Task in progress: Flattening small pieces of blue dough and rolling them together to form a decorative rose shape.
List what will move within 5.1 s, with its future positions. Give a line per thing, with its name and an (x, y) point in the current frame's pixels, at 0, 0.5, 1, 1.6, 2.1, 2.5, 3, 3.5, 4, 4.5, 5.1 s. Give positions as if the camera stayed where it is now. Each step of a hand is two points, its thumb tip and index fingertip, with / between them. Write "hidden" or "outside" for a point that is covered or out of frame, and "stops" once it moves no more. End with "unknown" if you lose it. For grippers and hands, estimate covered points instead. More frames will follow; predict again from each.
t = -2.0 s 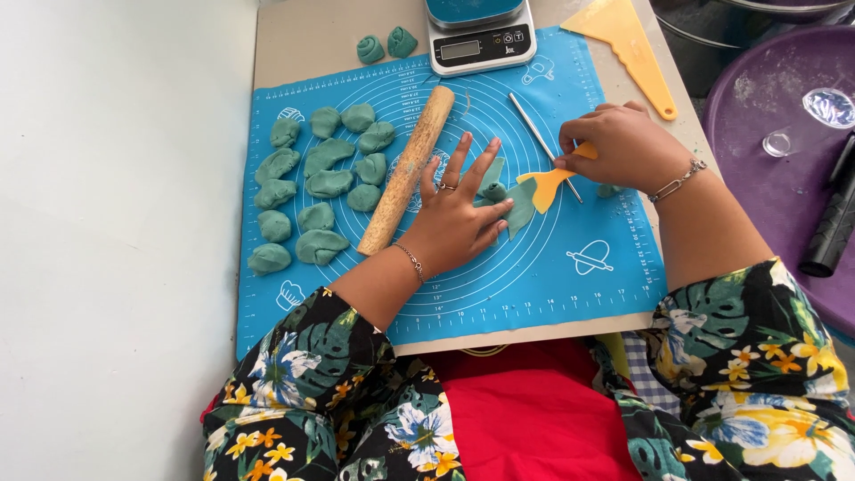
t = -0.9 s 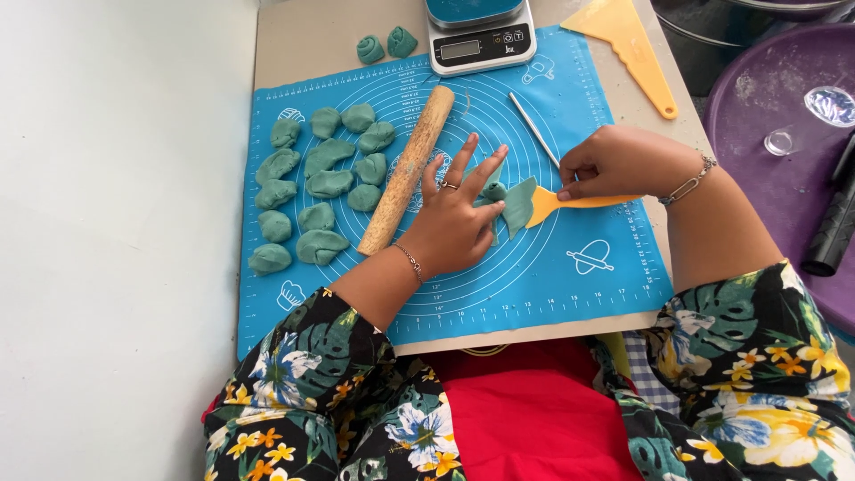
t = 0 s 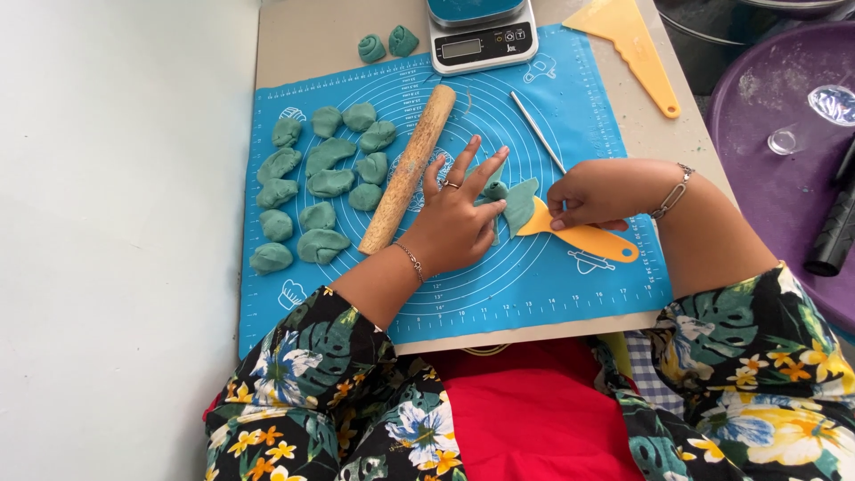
small yellow plastic scraper: (574, 232) (570, 225) (576, 206) (570, 205) (565, 199) (558, 188) (545, 162) (556, 155) (585, 98) (570, 120) (570, 120)
left hand: (484, 220)/(504, 212) (487, 220)/(503, 210) (489, 219)/(504, 211) (491, 219)/(504, 211) (503, 242)/(513, 233) (505, 248)/(529, 227) (505, 229)/(521, 215) (500, 225)/(517, 209) (498, 221)/(510, 206) (498, 217)/(510, 207) (484, 196)/(496, 176)
right hand: (559, 224)/(574, 228) (546, 212)/(557, 215) (559, 192)/(565, 198) (542, 191)/(548, 195) (570, 193)/(545, 178) (573, 132)/(546, 180) (538, 172)/(536, 165) (553, 145)/(546, 144) (579, 103)/(593, 87) (523, 188)/(516, 161) (520, 197)/(505, 188)

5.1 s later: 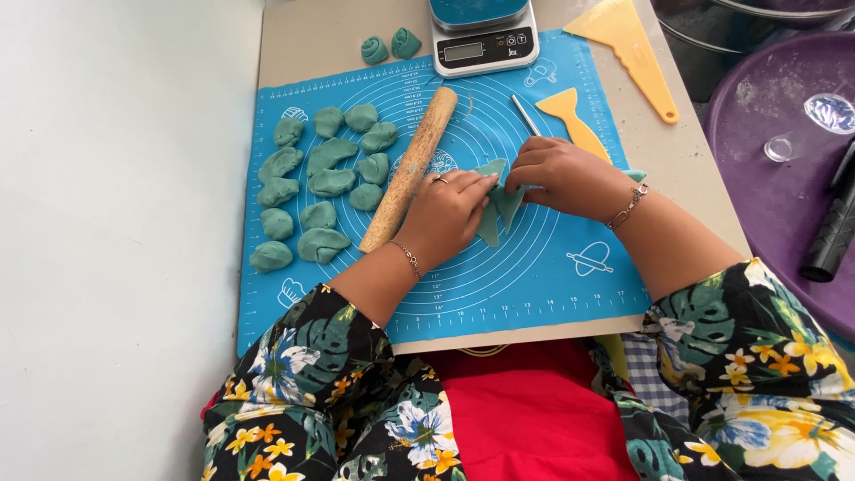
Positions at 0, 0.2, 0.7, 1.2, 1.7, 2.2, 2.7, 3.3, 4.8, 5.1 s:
left hand: (485, 198)/(497, 179) (483, 201)/(500, 182) (479, 198)/(497, 180) (501, 201)/(486, 194) (490, 196)/(485, 193) (491, 201)/(485, 194) (483, 200)/(482, 197) (482, 203)/(482, 200) (493, 200)/(491, 183) (489, 200)/(490, 184)
right hand: (521, 200)/(506, 191) (516, 198)/(504, 188) (511, 186)/(505, 178) (513, 184)/(503, 180) (516, 182)/(502, 178) (510, 182)/(498, 183) (517, 183)/(507, 188) (505, 186)/(503, 179) (504, 174)/(497, 166) (501, 171)/(496, 160)

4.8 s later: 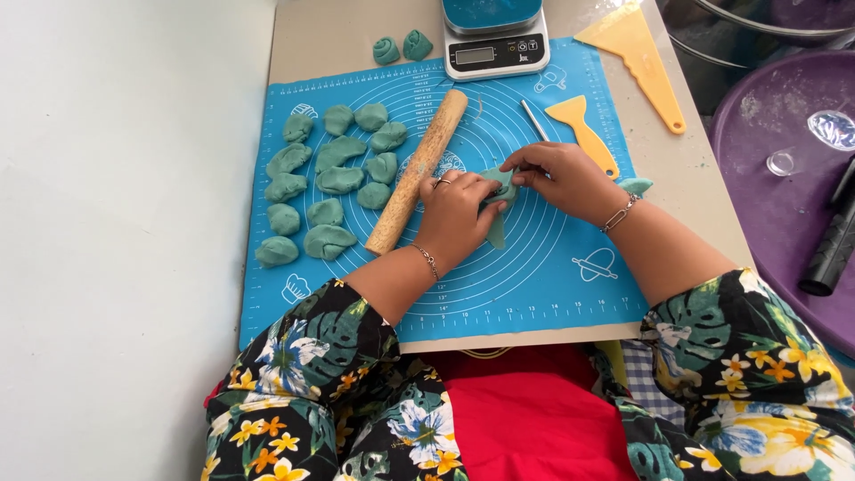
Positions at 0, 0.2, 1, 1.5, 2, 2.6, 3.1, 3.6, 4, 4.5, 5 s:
left hand: (501, 202)/(500, 186) (498, 202)/(499, 186) (488, 194)/(498, 183) (490, 202)/(490, 178) (480, 188)/(492, 167) (483, 193)/(480, 174) (491, 210)/(489, 172) (505, 242)/(496, 191) (506, 241)/(501, 185) (495, 234)/(494, 167) (493, 229)/(482, 162)
right hand: (514, 177)/(506, 169) (511, 173)/(506, 163) (518, 196)/(500, 179) (510, 204)/(495, 167) (512, 201)/(492, 161) (514, 204)/(492, 157) (515, 202)/(492, 159) (517, 201)/(493, 157) (517, 201)/(496, 161) (520, 202)/(498, 163) (517, 201)/(501, 167)

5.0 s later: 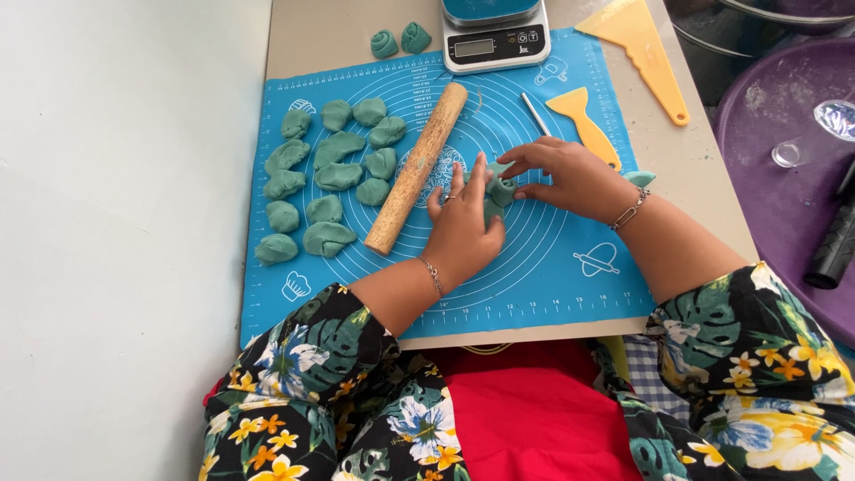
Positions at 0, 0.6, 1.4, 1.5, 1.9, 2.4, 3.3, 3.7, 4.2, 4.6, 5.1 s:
left hand: (494, 224)/(482, 156) (499, 225)/(500, 168) (485, 211)/(490, 158) (488, 213)/(494, 160) (491, 215)/(493, 155) (494, 211)/(499, 161) (482, 199)/(493, 159) (486, 208)/(495, 156) (489, 210)/(496, 157) (496, 217)/(502, 155) (501, 209)/(502, 151)

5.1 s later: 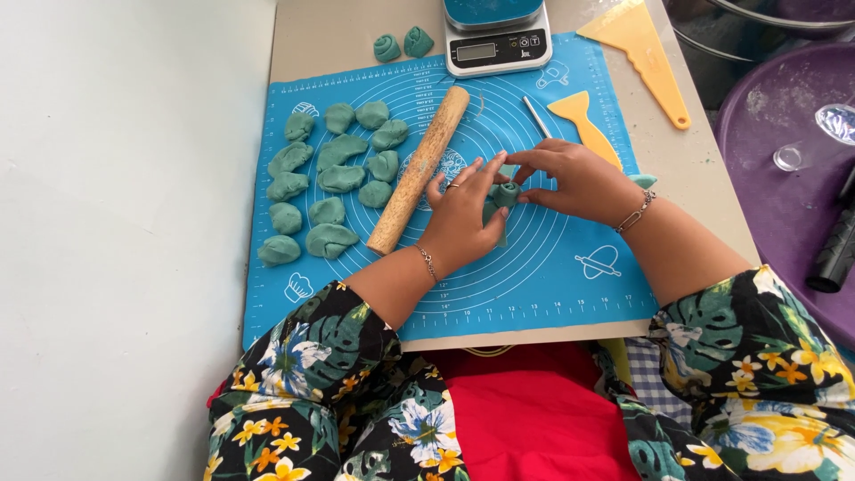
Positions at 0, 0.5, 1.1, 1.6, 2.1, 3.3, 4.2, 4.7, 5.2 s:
left hand: (502, 212)/(503, 154) (500, 200)/(496, 156) (503, 206)/(496, 152) (461, 192)/(470, 165) (466, 193)/(465, 170) (475, 178)/(485, 154) (489, 174)/(493, 162) (494, 172)/(494, 150) (494, 174)/(493, 149)
right hand: (524, 196)/(504, 159) (523, 194)/(503, 159) (524, 192)/(502, 160) (522, 161)/(521, 151) (511, 165)/(511, 156) (527, 178)/(508, 162) (511, 202)/(504, 173) stops

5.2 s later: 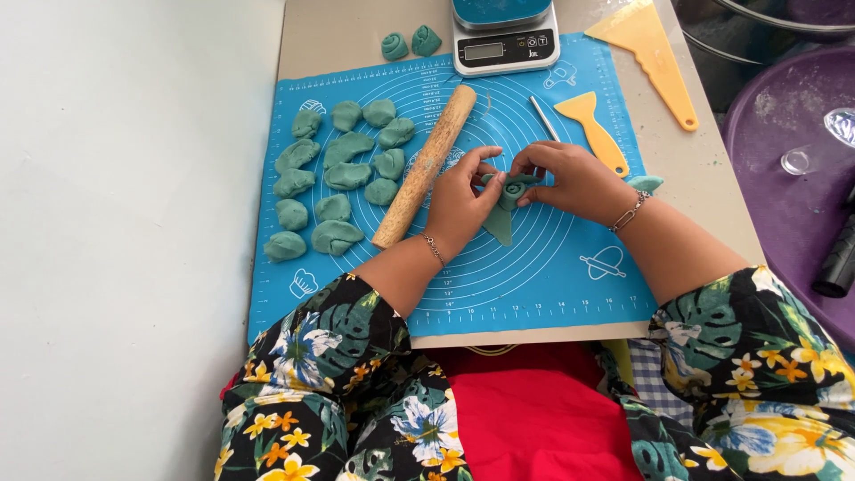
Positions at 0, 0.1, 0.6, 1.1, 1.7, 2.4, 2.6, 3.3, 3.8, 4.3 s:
left hand: (501, 173)/(500, 148) (505, 175)/(504, 156) (504, 180)/(503, 182) (492, 186)/(498, 177) (498, 187)/(501, 180) (500, 195)/(498, 192) (502, 181)/(500, 178) (492, 172)/(499, 170) (496, 196)/(497, 176) (495, 200)/(487, 193)
right hand: (521, 200)/(514, 173) (521, 200)/(513, 173) (522, 200)/(516, 172) (529, 202)/(532, 192) (528, 190)/(522, 175) (527, 180)/(523, 178) (521, 173)/(517, 169) (521, 170)/(509, 167) (533, 190)/(515, 174) (525, 200)/(519, 177)

